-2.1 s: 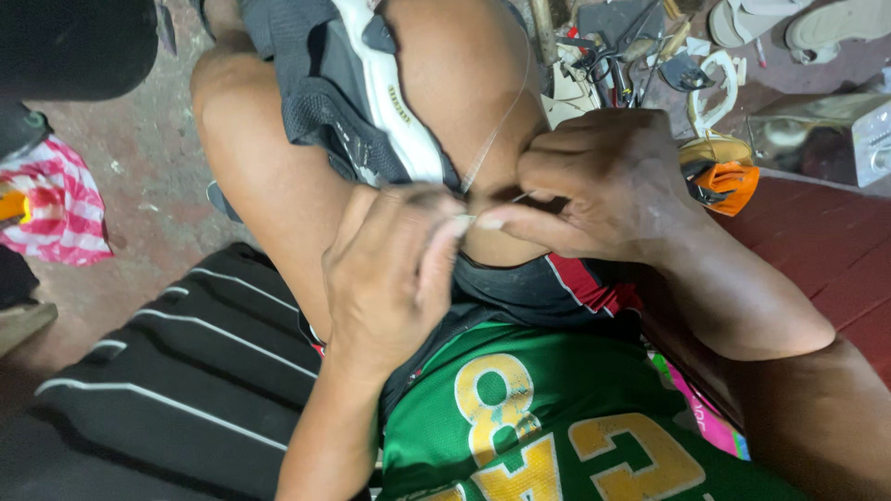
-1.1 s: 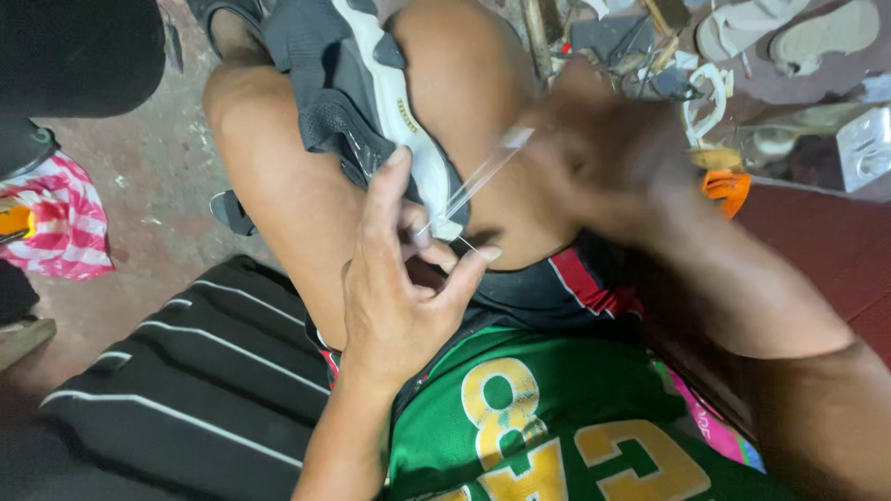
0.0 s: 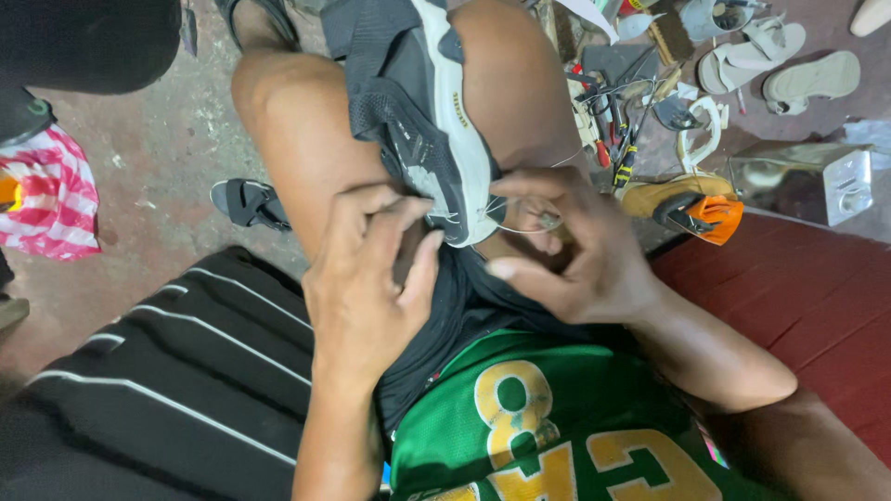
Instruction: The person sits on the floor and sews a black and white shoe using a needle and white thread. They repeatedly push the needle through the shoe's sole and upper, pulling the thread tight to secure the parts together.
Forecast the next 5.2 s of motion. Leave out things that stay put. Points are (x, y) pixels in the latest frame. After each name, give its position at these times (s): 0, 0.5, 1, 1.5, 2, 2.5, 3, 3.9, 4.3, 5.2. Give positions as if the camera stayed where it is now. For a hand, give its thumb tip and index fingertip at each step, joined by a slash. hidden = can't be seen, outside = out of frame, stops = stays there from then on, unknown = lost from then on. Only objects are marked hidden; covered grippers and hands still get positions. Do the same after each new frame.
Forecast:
black and white sandal: (404, 77) (404, 81) (416, 70) (414, 74) (414, 70) (409, 75) (423, 80) (422, 76) (417, 80) (421, 85)
sewing awl with wooden handle: (543, 220) (514, 214) (517, 214) (513, 213) (524, 203) (535, 193) hidden hidden (500, 204) (482, 208)
white thread: (512, 228) (436, 226) (397, 222) (391, 223) (405, 200) (500, 207) (574, 138) (527, 157) (534, 147) (528, 159)
left hand: (427, 234)/(416, 203) (406, 246)/(396, 238) (373, 229)/(324, 265) (364, 231)/(339, 204) (429, 217)/(405, 238) (444, 227)/(427, 205) (464, 233)/(429, 218) (370, 214)/(351, 200) (444, 202)/(424, 185) (448, 199)/(422, 187)
right hand: (500, 257)/(506, 182) (455, 244)/(471, 180) (454, 236)/(478, 181) (461, 259)/(485, 161) (467, 260)/(479, 163) (490, 239)/(510, 163) (512, 197)/(522, 217) (615, 130)/(584, 122) (527, 216)/(500, 195) (521, 219)/(502, 204)

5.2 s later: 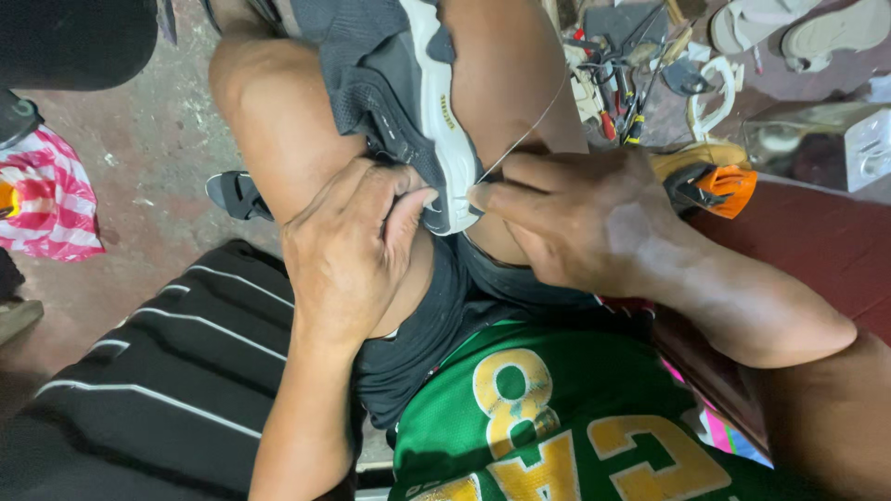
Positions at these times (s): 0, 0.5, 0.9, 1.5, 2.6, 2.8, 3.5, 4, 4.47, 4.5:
black and white sandal: (397, 70) (388, 66) (386, 71) (382, 67) (394, 47) (390, 52) (391, 65) stops
sewing awl with wooden handle: (469, 199) (535, 170) (525, 181) (515, 178) (510, 168) (496, 169) (532, 170) (487, 188) stops
white thread: (515, 145) (431, 211) (427, 217) (427, 214) (397, 223) (385, 240) (416, 186) (436, 209) stops
left hand: (432, 191)/(404, 179) (429, 195)/(402, 186) (427, 194)/(401, 185) (425, 194)/(398, 184) (372, 249)/(374, 247) (320, 250)/(333, 248) (455, 224)/(414, 173) (421, 211)/(421, 198) (427, 212)/(404, 195) (428, 212)/(405, 194)
right hand: (511, 208)/(490, 194) (484, 192)/(519, 180) (473, 197)/(517, 187) (465, 190)/(509, 181) (511, 156)/(535, 156) (505, 171)/(521, 171) (486, 181)/(524, 170) (493, 202)/(515, 184) stops

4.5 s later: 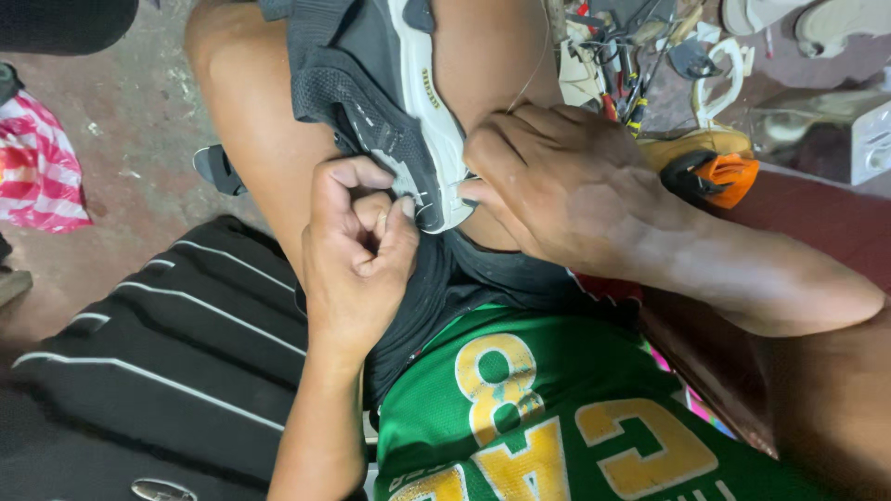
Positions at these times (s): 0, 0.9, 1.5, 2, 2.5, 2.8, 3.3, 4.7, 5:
black and white sandal: (368, 50) (368, 50) (379, 39) (369, 43) (379, 50) (372, 51) (368, 39) (387, 50) (379, 48)
sewing awl with wooden handle: (466, 180) (579, 123) (553, 192) (566, 179) (539, 193) (522, 202) (501, 213) (502, 198) (490, 194)
white thread: (420, 206) (492, 155) (501, 142) (500, 197) (469, 194) (538, 159) (527, 144) (378, 214) (330, 216)
left hand: (409, 204)/(387, 185) (462, 204)/(384, 166) (479, 190)/(482, 160) (465, 223)/(456, 148) (497, 230)/(424, 127) (496, 232)/(426, 131) (476, 227)/(406, 136) (332, 228)/(277, 274) (244, 222)/(209, 226)
right hand: (472, 200)/(496, 173) (523, 165)/(592, 138) (510, 236)/(573, 185) (524, 203)/(535, 184) (527, 175)/(535, 168) outside (534, 200)/(517, 164) (434, 226)/(458, 164) (428, 233)/(455, 167)

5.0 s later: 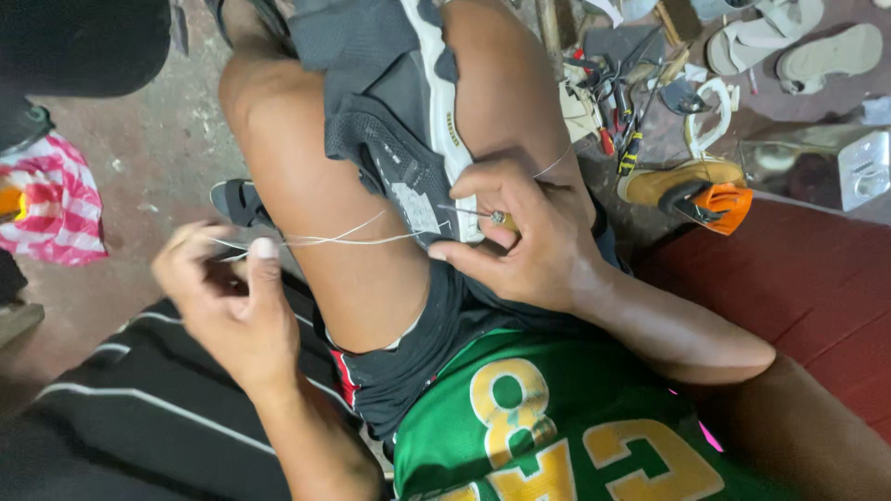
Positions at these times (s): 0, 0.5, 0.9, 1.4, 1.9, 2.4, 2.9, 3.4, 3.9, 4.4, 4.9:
black and white sandal: (394, 86) (411, 84) (411, 85) (400, 106) (415, 99) (413, 94) (409, 94) (414, 101) (416, 102) (424, 100) (417, 104)
sewing awl with wooden handle: (498, 217) (576, 231) (565, 224) (550, 215) (515, 216) (507, 215) (499, 214) (490, 211) (499, 213) (550, 203) (538, 201)
white thread: (348, 239) (431, 236) (413, 213) (490, 225) (539, 144) (387, 212) (538, 159) (535, 159) (543, 156) (444, 241) (443, 237)
left hand: (269, 247)/(237, 250) (459, 241)/(423, 214) (395, 217)/(380, 249) (447, 241)/(418, 229) (448, 239)/(418, 241) (352, 233)/(334, 226) (421, 211)/(411, 202) (432, 203)/(410, 199) (440, 203)/(414, 203) (446, 216)/(416, 203) (442, 211)/(413, 208)
right hand: (440, 254)/(465, 193) (520, 294)/(524, 165) (457, 262)/(480, 167) (510, 232)/(527, 209) (475, 215)/(494, 234) (509, 189)/(502, 206) (541, 221)/(511, 200) (539, 228)/(500, 206) (520, 225)/(519, 211) (502, 219)/(542, 213) (486, 218)/(542, 203)

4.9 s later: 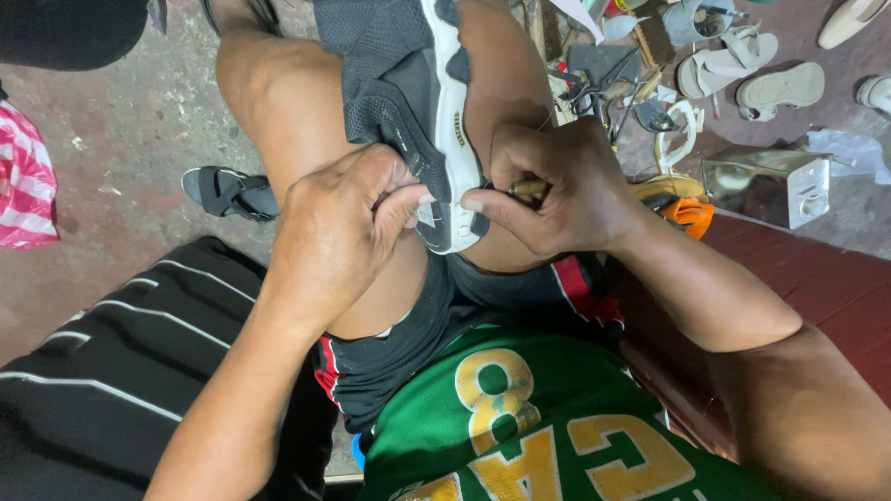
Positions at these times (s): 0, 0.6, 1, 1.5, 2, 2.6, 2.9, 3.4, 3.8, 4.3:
black and white sandal: (406, 81) (397, 74) (407, 47) (403, 41) (404, 67) (405, 78) (410, 75) (411, 74) (404, 75) (412, 63)
sewing awl with wooden handle: (521, 188) (516, 167) (517, 169) (518, 171) (520, 173) (481, 192) (502, 184) (507, 180) (605, 157) (573, 195)
white thread: (426, 217) (438, 208) (428, 202) (389, 247) (412, 204) (441, 207) (448, 205) (490, 176) (513, 173) (516, 204)
left hand: (426, 192)/(396, 187) (413, 192)/(401, 187) (426, 256)/(333, 158) (342, 266)/(354, 270) (391, 197)/(405, 186) (431, 211)/(413, 187) (436, 214)/(421, 188) (465, 211)/(419, 180) (470, 219)/(422, 182) (510, 219)/(504, 187)
right hand: (469, 203)/(525, 190) (477, 175)/(516, 173) (505, 147)/(532, 147) (500, 147)/(523, 151) (475, 177)/(507, 180) (476, 201)/(504, 181) (475, 216)/(511, 177) (471, 213)/(537, 174) (535, 190)/(606, 165) (526, 235)/(581, 199)

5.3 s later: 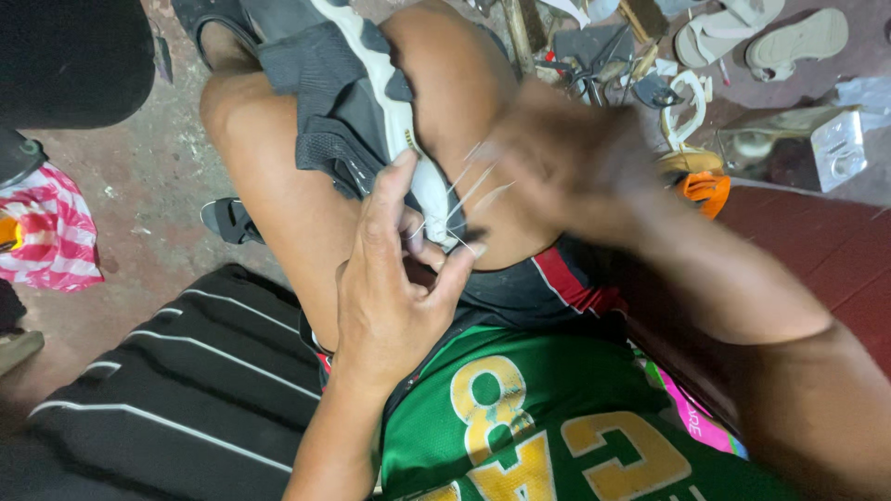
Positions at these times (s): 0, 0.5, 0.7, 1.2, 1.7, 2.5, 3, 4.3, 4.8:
black and white sandal: (354, 100) (359, 112) (355, 109) (341, 112) (342, 113) (342, 118) (346, 121) (359, 114) (361, 121)
sewing awl with wooden handle: (507, 185) (507, 208) (507, 216) (473, 228) (468, 220) (459, 225) (510, 236) hidden hidden
white thread: (468, 192) (500, 184) (471, 187) (458, 242) (389, 243) (328, 264) (377, 247) (495, 142) (400, 253)
left hand: (477, 247)/(394, 156) (466, 251)/(385, 173) (464, 247)/(373, 165) (376, 253)/(349, 223) (378, 257)/(366, 258) (258, 276)/(237, 311) (400, 248)/(361, 243) (403, 248)/(368, 257) (387, 248)/(364, 248)

